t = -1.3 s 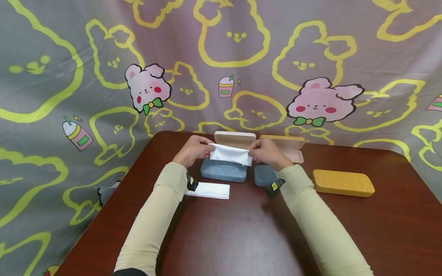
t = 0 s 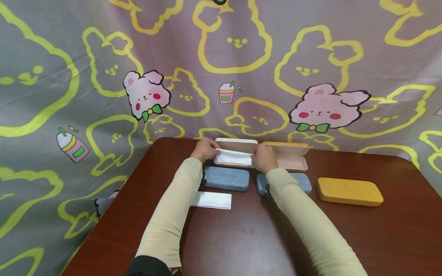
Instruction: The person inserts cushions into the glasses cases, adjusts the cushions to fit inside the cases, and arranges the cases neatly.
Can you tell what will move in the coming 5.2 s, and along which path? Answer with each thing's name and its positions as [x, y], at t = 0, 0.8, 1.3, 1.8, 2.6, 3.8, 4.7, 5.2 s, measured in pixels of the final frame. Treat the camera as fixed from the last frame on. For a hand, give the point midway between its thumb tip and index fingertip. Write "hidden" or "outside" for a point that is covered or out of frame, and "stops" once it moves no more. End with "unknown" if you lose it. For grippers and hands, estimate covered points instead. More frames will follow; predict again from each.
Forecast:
left hand: [220, 152] [219, 151] [219, 154] [213, 142] [217, 145] [213, 155] [191, 189] [190, 195]
right hand: [254, 156] [256, 159] [256, 161] [259, 152] [256, 148] [257, 154] [231, 189] [228, 196]

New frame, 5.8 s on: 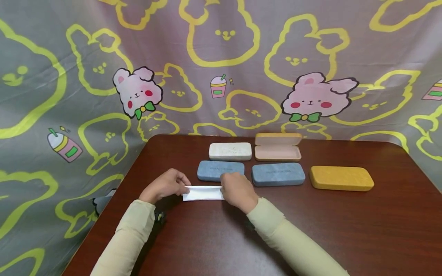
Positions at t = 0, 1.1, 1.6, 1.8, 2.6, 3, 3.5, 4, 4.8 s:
white folded cloth cushion: [205, 193] [242, 164] [266, 154] [274, 152] [282, 148] [280, 150] stops
left hand: [188, 190] [220, 161] [245, 151] [252, 148] [261, 143] [261, 146] [259, 149] [257, 147] [258, 131]
right hand: [224, 189] [263, 160] [289, 151] [297, 148] [302, 145] [298, 146] [298, 148] [297, 147] [304, 140]

